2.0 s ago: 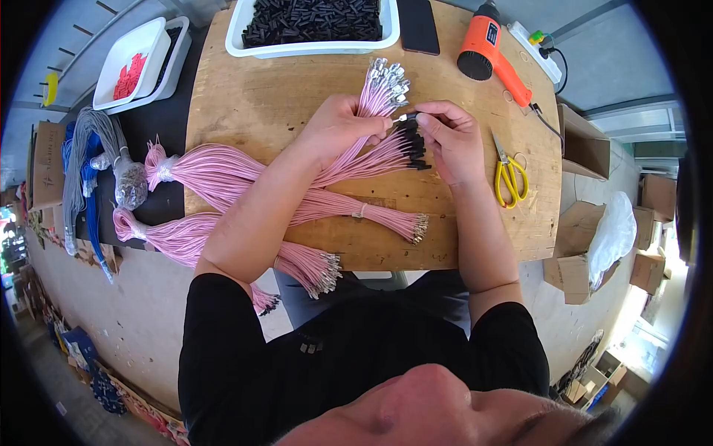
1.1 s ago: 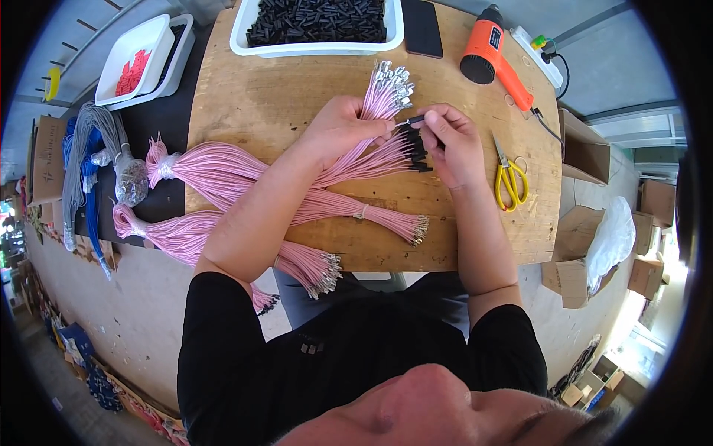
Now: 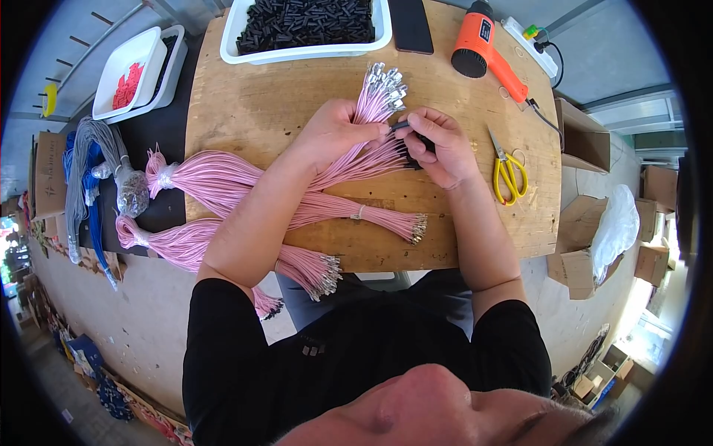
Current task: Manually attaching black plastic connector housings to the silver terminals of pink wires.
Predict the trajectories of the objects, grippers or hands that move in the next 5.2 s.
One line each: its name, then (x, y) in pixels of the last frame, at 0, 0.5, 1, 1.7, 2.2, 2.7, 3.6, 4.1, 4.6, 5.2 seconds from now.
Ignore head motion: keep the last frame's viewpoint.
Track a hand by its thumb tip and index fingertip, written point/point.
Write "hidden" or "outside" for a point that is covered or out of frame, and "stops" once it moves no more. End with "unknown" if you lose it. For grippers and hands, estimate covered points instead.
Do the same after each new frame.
handful of black connector housings: (426, 143) hidden hidden (447, 118) (443, 123) (434, 130) hidden hidden hidden (434, 134)
right hand: (416, 116)/(408, 120) (421, 111)/(415, 104) (415, 118)/(411, 111) (451, 96)/(439, 92) (440, 103)/(434, 94) (430, 109)/(417, 99) (418, 119)/(412, 107) (413, 121)/(410, 109) (412, 118)/(410, 113) (427, 108)/(418, 111)

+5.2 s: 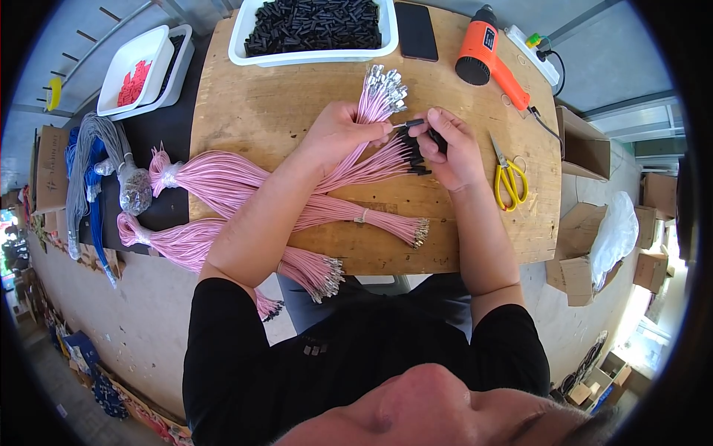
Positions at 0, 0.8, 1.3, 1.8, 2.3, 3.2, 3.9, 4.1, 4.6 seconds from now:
handful of black connector housings: (438, 139) (430, 146) (431, 146) hidden hidden (447, 128) (440, 142) hidden hidden
right hand: (431, 114)/(422, 117) (422, 118)/(416, 126) (423, 122)/(416, 125) (433, 114)/(428, 110) (412, 128)/(412, 122) (449, 108)/(433, 99) (430, 113)/(423, 111) (430, 117)/(421, 116) (421, 127)/(418, 116)

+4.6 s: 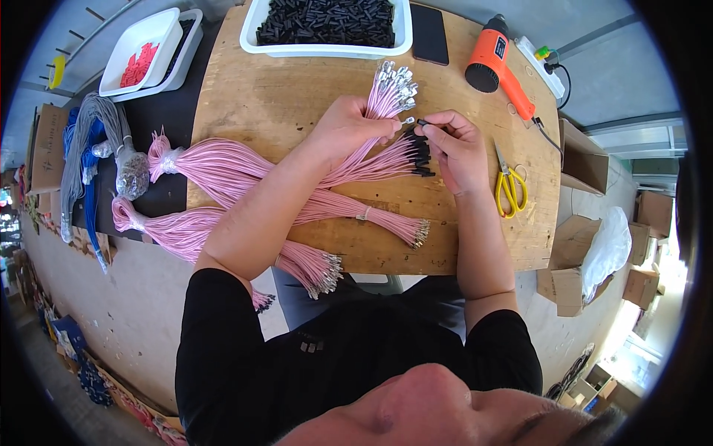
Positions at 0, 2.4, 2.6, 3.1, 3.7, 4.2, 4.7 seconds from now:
right hand: (429, 129)/(427, 118) (444, 117)/(429, 121) (439, 118)/(426, 122) (433, 123)/(426, 128) (431, 123)/(424, 128) (438, 120)/(431, 111) (422, 127)/(422, 123)

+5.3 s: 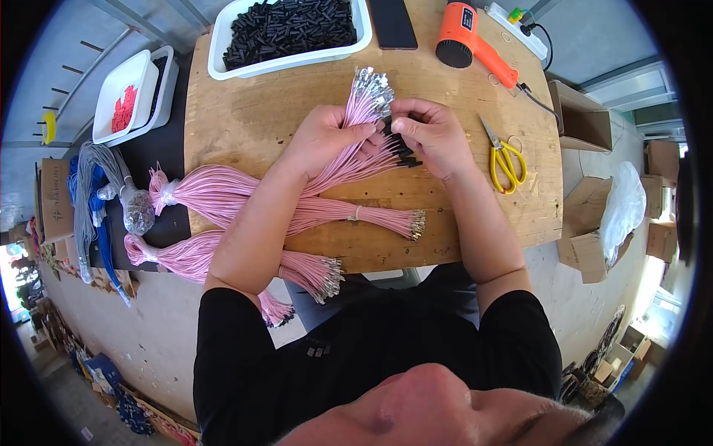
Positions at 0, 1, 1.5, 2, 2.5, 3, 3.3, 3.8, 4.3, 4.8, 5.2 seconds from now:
handful of black connector housings: hidden (439, 121) (438, 109) (445, 109) hidden hidden hidden hidden (422, 131) (419, 135) (417, 137)
right hand: (395, 118)/(390, 108) (432, 98)/(419, 86) (440, 90)/(421, 88) (439, 90)/(423, 83) (407, 113)/(397, 99) (404, 119)/(400, 107) (403, 117)/(400, 103) (403, 117)/(400, 106) (410, 108)/(402, 106) (407, 110)/(399, 114) (404, 112)/(396, 118)

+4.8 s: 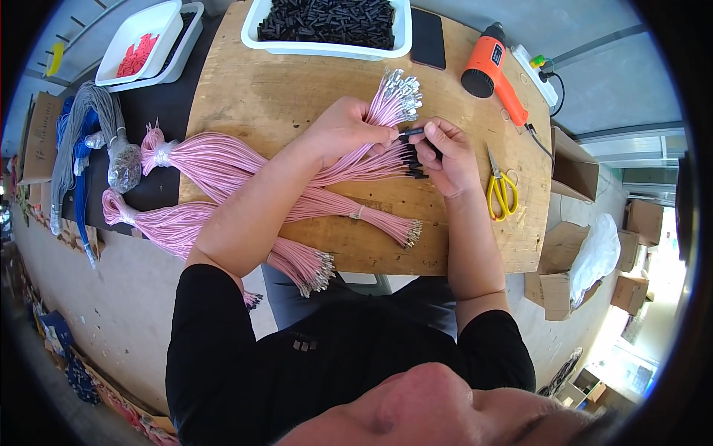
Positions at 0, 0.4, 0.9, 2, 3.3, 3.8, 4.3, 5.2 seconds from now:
handful of black connector housings: (435, 149) (433, 150) hidden (451, 138) hidden hidden hidden (433, 145)
right hand: (429, 124)/(419, 126) (426, 125)/(417, 129) (427, 123)/(423, 115) (453, 116)/(442, 106) (423, 127)/(422, 118) (424, 127)/(424, 117) (425, 125)/(422, 121) (434, 120)/(425, 127)

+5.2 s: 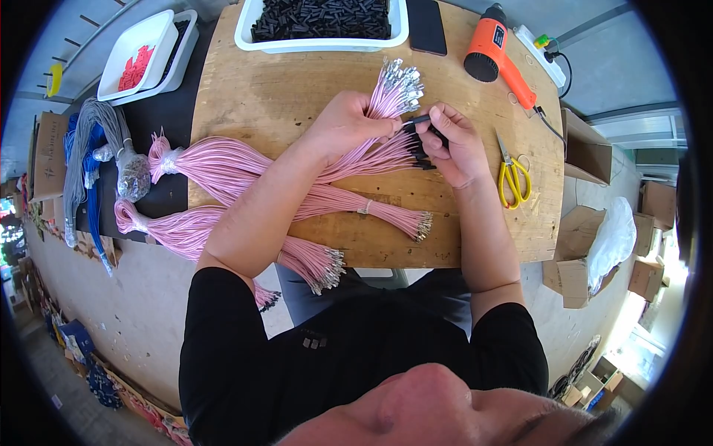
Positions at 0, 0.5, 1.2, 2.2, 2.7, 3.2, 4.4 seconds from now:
bundle of pink wires with silver terminals: (387, 103) (387, 105) (387, 104) (382, 100) (379, 96) (381, 98) (350, 92)
handful of black connector housings: (438, 134) (434, 140) (450, 130) (457, 124) (444, 139) hidden hidden
black plastic connector housing: hidden hidden hidden hidden (424, 113) (418, 113) (402, 110)
left hand: (398, 126)/(393, 126) (398, 127)/(393, 128) (397, 127)/(394, 123) (395, 121)/(395, 115) (393, 118)/(392, 114) (393, 118)/(393, 117) (363, 110)/(360, 103)
right hand: (437, 109)/(429, 116) (429, 113)/(424, 119) (442, 106)/(436, 108) (455, 105)/(447, 93) (432, 114)/(424, 107) (424, 118)/(421, 107) (408, 115)/(404, 105)

